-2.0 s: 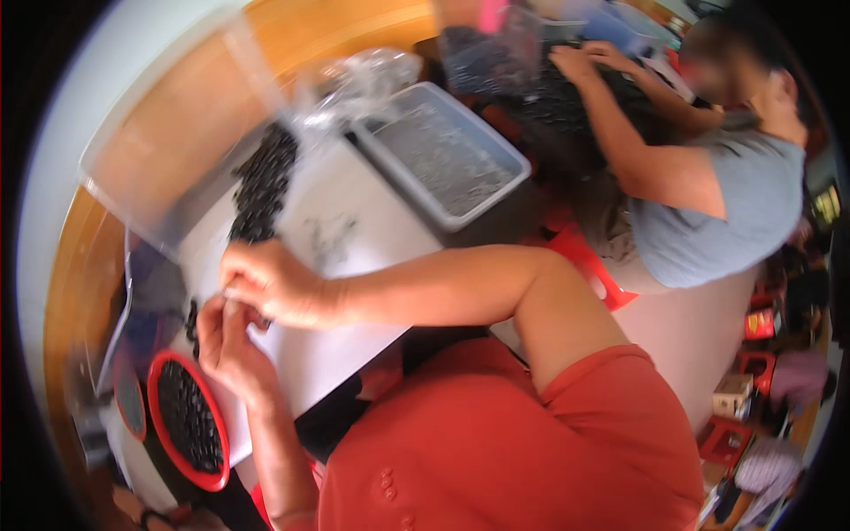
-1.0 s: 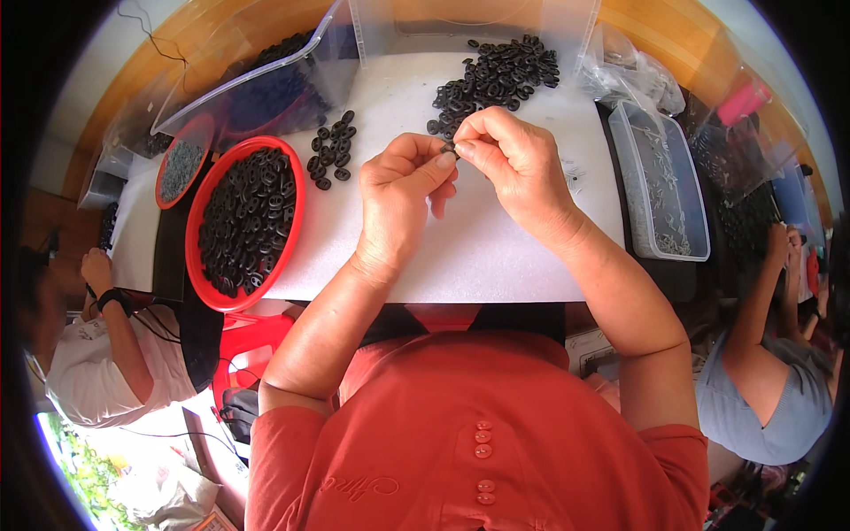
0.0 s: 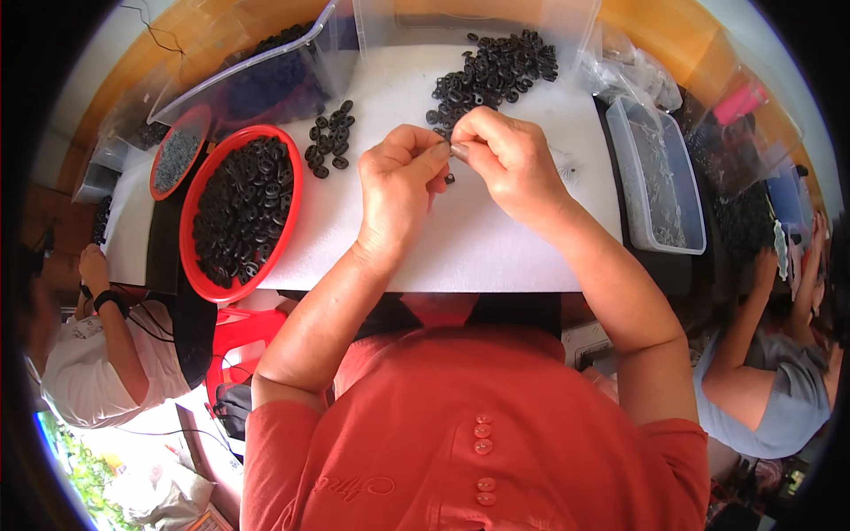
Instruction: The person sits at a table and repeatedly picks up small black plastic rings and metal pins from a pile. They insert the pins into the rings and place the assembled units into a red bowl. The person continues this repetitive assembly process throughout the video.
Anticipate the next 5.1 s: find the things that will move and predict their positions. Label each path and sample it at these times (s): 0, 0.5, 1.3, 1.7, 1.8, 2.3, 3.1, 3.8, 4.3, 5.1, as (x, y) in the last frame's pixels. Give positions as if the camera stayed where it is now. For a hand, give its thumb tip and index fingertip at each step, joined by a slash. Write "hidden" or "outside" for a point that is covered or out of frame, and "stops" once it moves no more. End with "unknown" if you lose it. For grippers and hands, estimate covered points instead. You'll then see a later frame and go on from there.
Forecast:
black oval plastic ring: hidden hidden (456, 134) (470, 118) (465, 120) (459, 120) (451, 128) (454, 142) stops
small black plastic insert: (446, 142) (364, 110) (414, 119) (441, 128) (441, 130) (441, 132) (444, 132) hidden hidden hidden
left hand: (443, 144)/(444, 150) (356, 110)/(367, 115) (407, 121)/(413, 127) (431, 129)/(438, 135) (431, 129)/(439, 135) (435, 132)/(439, 136) (444, 138)/(443, 123) (463, 162)/(453, 124) (468, 171)/(459, 137) (463, 161)/(452, 133)
right hand: (462, 140)/(467, 138) (469, 130)/(470, 125) (454, 139)/(460, 133) (478, 111)/(466, 104) (475, 113)/(463, 107) (468, 113)/(459, 108) (459, 122)/(454, 109) (462, 134)/(468, 149) stops

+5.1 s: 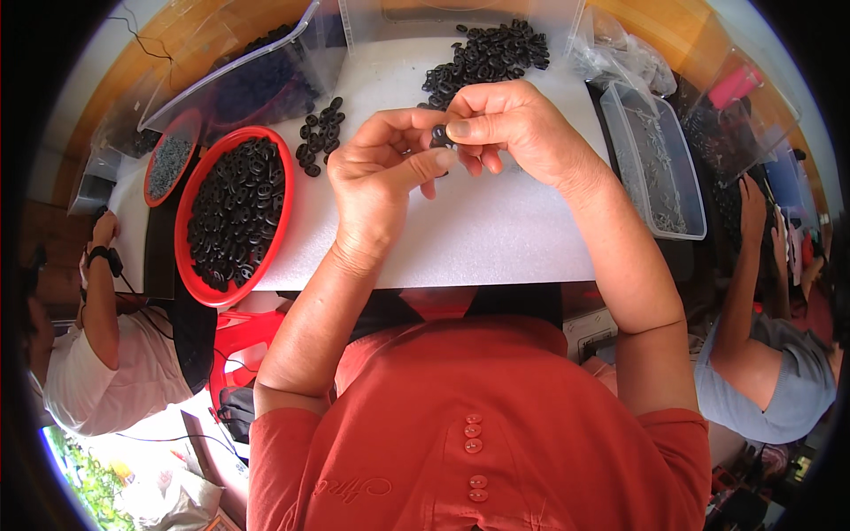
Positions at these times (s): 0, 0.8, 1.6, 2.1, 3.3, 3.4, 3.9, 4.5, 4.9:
left hand: (453, 153)/(440, 124) (459, 159)/(446, 129) (447, 154)/(434, 119) (442, 152)/(430, 117) (422, 130)/(426, 132) (421, 130)/(426, 131) (401, 131)/(406, 125) (433, 138)/(443, 138) (435, 136)/(445, 141)
right hand: (449, 127)/(455, 141) (452, 129)/(454, 146) (447, 121)/(450, 138) (452, 117)/(457, 135) (443, 123)/(451, 130) (445, 121)/(454, 126) (470, 131)/(479, 122) (464, 114)/(469, 124) (452, 124)/(460, 132)

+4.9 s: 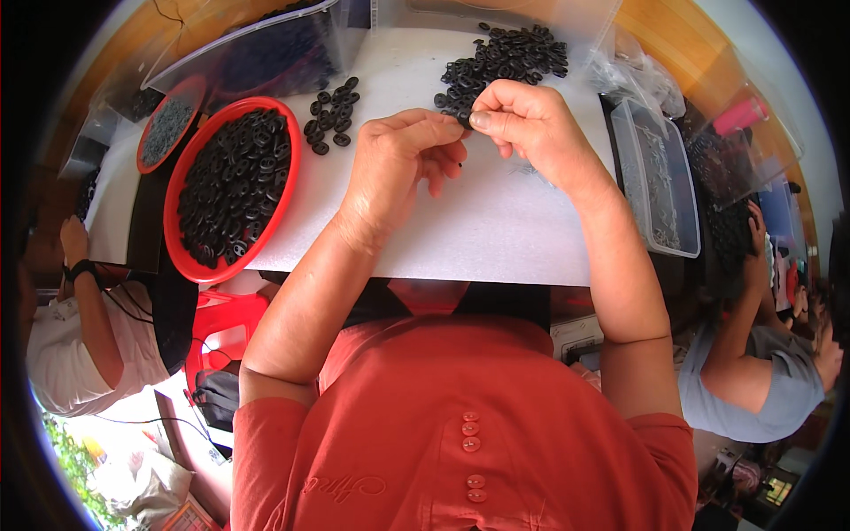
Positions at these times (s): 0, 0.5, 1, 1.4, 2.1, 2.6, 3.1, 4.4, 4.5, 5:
black oval plastic ring: (466, 121) (461, 122) (472, 144) (482, 150) stops
small black plastic insert: hidden hidden hidden hidden hidden hidden (477, 117) (457, 107) stops
left hand: (454, 127)/(462, 134) (453, 129)/(457, 138) (433, 122)/(442, 131) (438, 123)/(445, 131) (453, 161)/(450, 150) (459, 145)/(458, 139) (466, 115)/(468, 109) (452, 107)/(456, 109) stops
right hand: (473, 118)/(479, 127) (469, 120)/(476, 131) (481, 141)/(491, 143) (470, 125)/(469, 121) (489, 97)/(493, 99) (499, 88)/(502, 94) (484, 97)/(483, 106) (485, 100)/(489, 100) (482, 105)/(488, 106) (482, 109)/(491, 107)

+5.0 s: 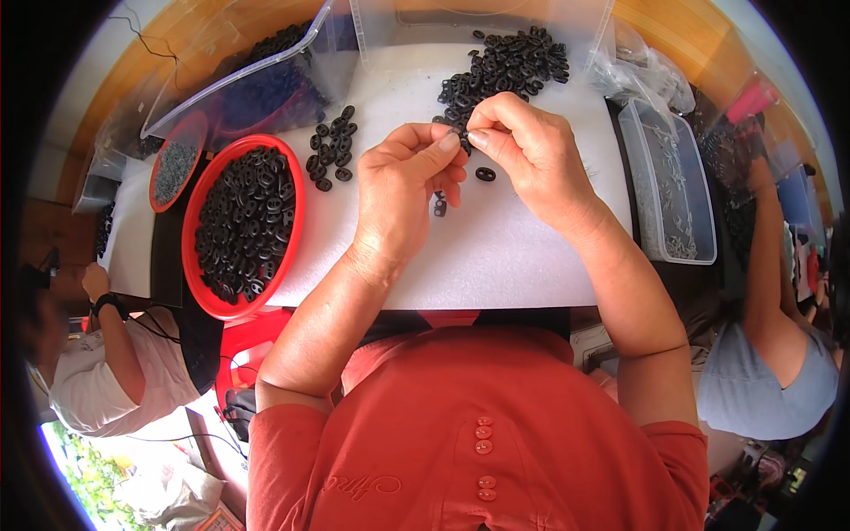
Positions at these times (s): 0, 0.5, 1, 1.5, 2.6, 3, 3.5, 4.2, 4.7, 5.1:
black oval plastic ring: (485, 174) (485, 174) (485, 174) (485, 174) (485, 174) (485, 174) (480, 180) (481, 128) (474, 133) (470, 133)
small black plastic insert: (458, 134) (455, 141) (450, 135) (457, 138) (458, 142) (437, 128) (438, 127) (457, 138) stops
left hand: (448, 135)/(453, 137) (449, 144)/(453, 143) (442, 139)/(445, 142) (451, 142)/(454, 145) (449, 144)/(454, 149) (433, 133)/(436, 140) (430, 132)/(438, 139) (450, 142)/(455, 146) stops
right hand: (479, 134)/(487, 132) (478, 136)/(480, 137) (469, 138)/(471, 129) (475, 134)/(482, 131) (474, 137)/(481, 135) (489, 125)/(495, 128) (491, 175)/(490, 169) (492, 123)/(483, 114) (482, 129)/(476, 118) (478, 130)/(471, 119)

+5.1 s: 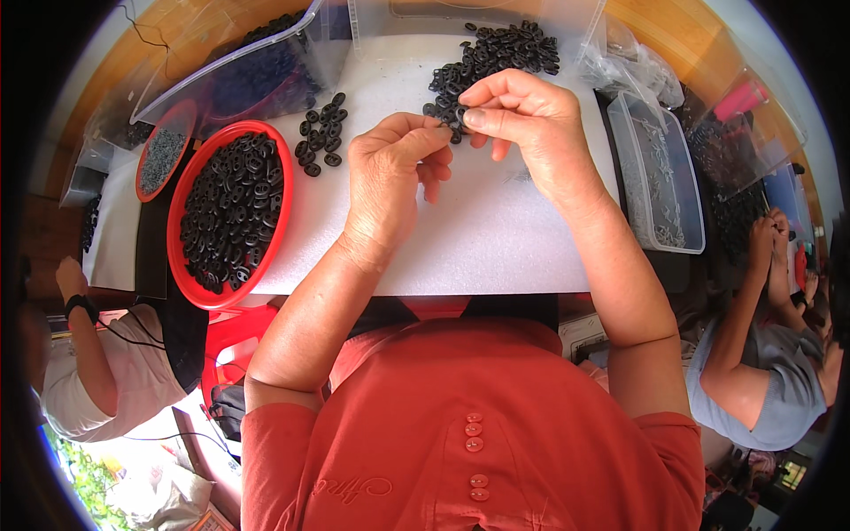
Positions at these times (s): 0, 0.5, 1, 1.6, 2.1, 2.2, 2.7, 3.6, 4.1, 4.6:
black oval plastic ring: (464, 117) (454, 117) (463, 130) (466, 137) (462, 150) (463, 149) (210, 144) hidden hidden hidden
left hand: (440, 129)/(444, 134) (446, 131)/(440, 116) (469, 153)/(460, 115) (480, 160)/(468, 124) (481, 171)/(464, 147) (483, 166)/(464, 148) (229, 157)/(218, 132) (489, 180)/(493, 177) (477, 93)/(480, 104) (472, 76)/(486, 94)
right hand: (471, 116)/(464, 104) (469, 117)/(460, 108) (478, 118)/(468, 107) (477, 126)/(477, 146) (472, 138)/(474, 159) (471, 140)/(475, 159) (529, 67)/(518, 78) (520, 74)/(522, 82) (504, 88)/(493, 81) (504, 86)/(501, 83)

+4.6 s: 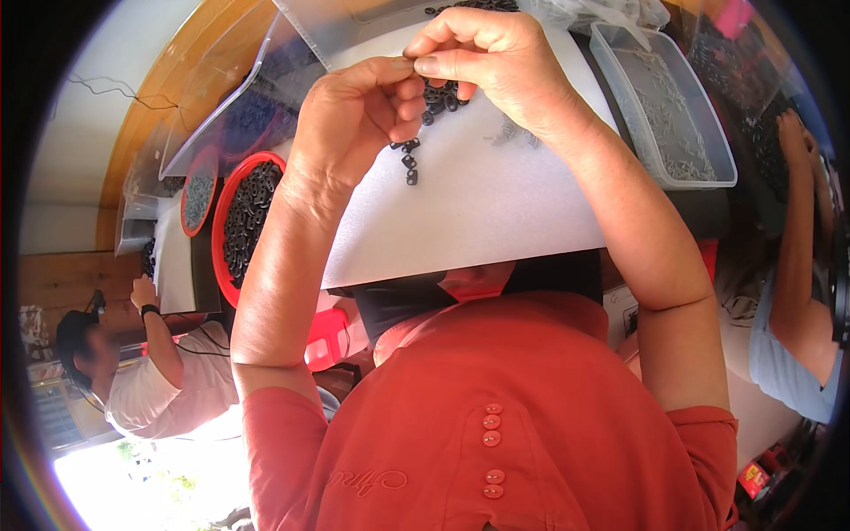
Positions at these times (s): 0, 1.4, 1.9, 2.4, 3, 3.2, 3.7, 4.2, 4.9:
small black plastic insert: (410, 58) (433, 92) (419, 81) (422, 85) (426, 91) (421, 97) stops
left hand: (397, 62)/(419, 72) (419, 90)/(429, 96) (407, 81)/(430, 88) (409, 87)/(420, 97) (414, 94)/(427, 102) (410, 96)/(427, 100) (402, 94)/(418, 96) (408, 98)/(421, 101) (405, 99)/(415, 102)
right hand: (428, 59)/(424, 58) (430, 72)/(429, 75) (421, 65)/(424, 66) (430, 75)/(426, 70) (439, 76)/(430, 73) (429, 78)/(423, 75) (422, 83)/(423, 81) (422, 84)/(416, 85) (426, 86)/(430, 83)

